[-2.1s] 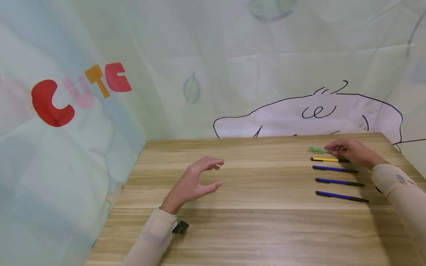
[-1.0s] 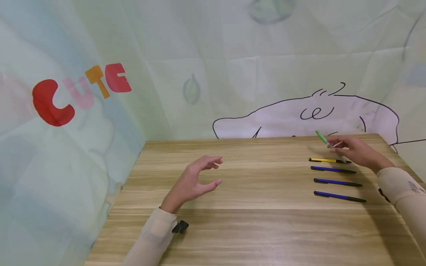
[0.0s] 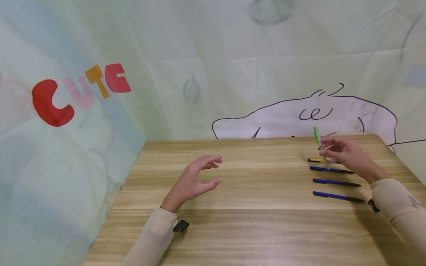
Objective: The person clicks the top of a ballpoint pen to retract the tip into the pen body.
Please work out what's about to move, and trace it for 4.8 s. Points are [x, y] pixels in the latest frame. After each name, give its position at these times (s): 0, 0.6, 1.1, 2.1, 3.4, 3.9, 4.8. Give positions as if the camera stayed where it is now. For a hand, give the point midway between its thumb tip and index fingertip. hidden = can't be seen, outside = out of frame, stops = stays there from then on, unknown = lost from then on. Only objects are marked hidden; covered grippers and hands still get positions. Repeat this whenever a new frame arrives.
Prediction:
green pen: [322, 149] [316, 153] [310, 156] [301, 161] [286, 167] [282, 168] [275, 169]
left hand: [214, 169] [214, 168] [215, 168] [222, 165] [233, 161] [240, 158] [249, 157]
right hand: [310, 148] [304, 153] [299, 155] [290, 160] [274, 165] [269, 165] [262, 166]

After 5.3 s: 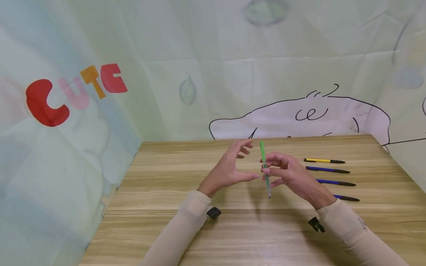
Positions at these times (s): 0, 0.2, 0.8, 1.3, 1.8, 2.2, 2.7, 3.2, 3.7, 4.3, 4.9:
green pen: [266, 170] [263, 170] [262, 170] [262, 171] [261, 171] [262, 171] [264, 170] [274, 169] [285, 165] [300, 159] [312, 154]
left hand: [248, 158] [250, 158] [254, 160] [254, 161] [254, 161] [254, 161] [252, 160] [240, 162] [229, 164] [221, 167] [213, 169]
right hand: [254, 167] [252, 167] [251, 167] [251, 166] [251, 166] [250, 165] [252, 167] [261, 165] [274, 162] [288, 156] [299, 150]

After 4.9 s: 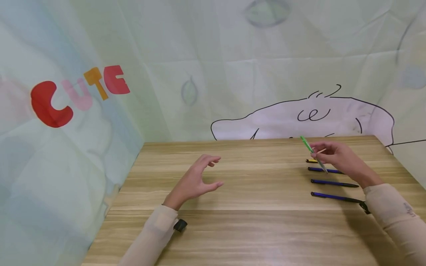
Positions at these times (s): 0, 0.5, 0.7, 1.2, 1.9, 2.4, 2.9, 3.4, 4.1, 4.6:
green pen: [314, 155] [318, 152] [318, 150] [320, 151] [323, 150] [324, 152] [323, 155] [322, 154] [319, 153] [319, 153]
left hand: [214, 170] [212, 171] [211, 171] [209, 171] stops
right hand: [300, 151] [304, 150] [306, 149] [307, 150] [310, 149] [310, 151] [309, 155] [308, 154] [312, 151] [311, 157]

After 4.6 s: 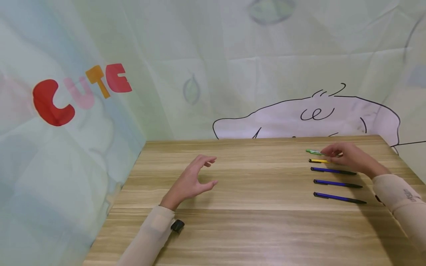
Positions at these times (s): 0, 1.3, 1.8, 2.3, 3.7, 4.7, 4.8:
left hand: [209, 169] [210, 170] [210, 169] [211, 168] [214, 163] [221, 159] [222, 159]
right hand: [314, 156] [314, 161] [315, 161] [316, 162] [312, 156] [305, 153] [304, 153]

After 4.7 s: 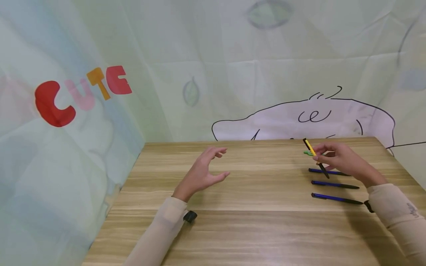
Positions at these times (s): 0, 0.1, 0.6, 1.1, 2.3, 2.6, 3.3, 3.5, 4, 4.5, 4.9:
yellow and black pen: [317, 158] [315, 159] [310, 159] [305, 161] [293, 162] [291, 163] [286, 165] [284, 165] stops
left hand: [220, 160] [221, 160] [226, 158] [234, 155] [251, 151] [257, 151] [267, 151] [270, 152] [274, 154] stops
right hand: [303, 155] [301, 154] [297, 155] [293, 157] [280, 160] [278, 161] [273, 160] stops

